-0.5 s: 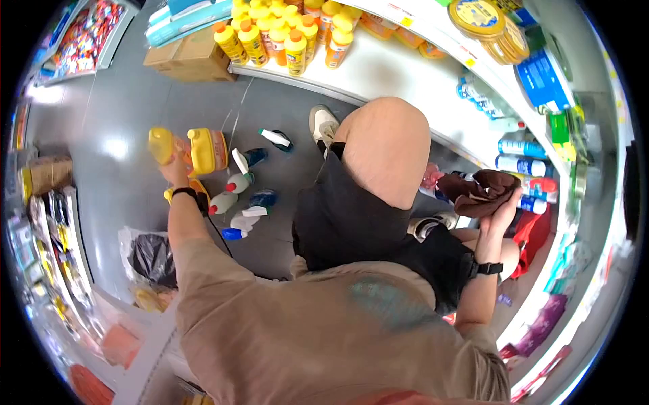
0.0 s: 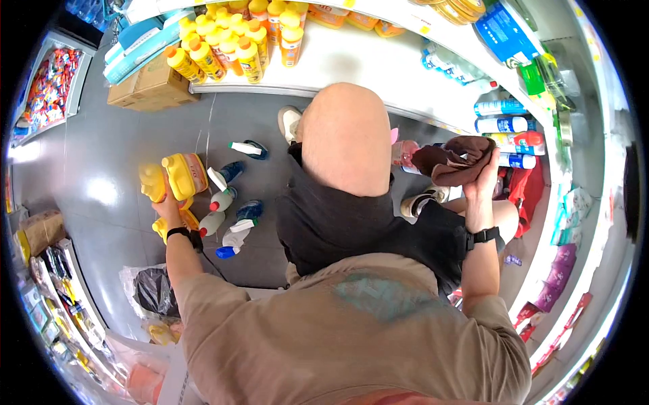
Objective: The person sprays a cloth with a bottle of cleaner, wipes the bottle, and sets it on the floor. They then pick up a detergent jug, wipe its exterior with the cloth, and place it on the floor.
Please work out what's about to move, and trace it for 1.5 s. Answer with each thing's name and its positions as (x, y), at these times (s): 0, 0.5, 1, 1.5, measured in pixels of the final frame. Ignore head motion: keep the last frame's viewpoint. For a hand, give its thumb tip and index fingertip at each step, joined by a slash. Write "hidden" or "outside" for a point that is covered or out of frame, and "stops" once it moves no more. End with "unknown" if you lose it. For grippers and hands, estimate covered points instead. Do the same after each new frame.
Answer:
yellow detergent jug: (154, 183) (167, 196) (189, 205) (189, 205)
brown cloth: (454, 161) (464, 167) (489, 170) (498, 160)
left hand: (169, 183)/(160, 192) (169, 200)/(158, 203) (128, 179)/(120, 183) unknown
right hand: (499, 149)/(481, 138) (504, 159)/(486, 146) (519, 156)/(505, 148) (518, 138)/(506, 136)

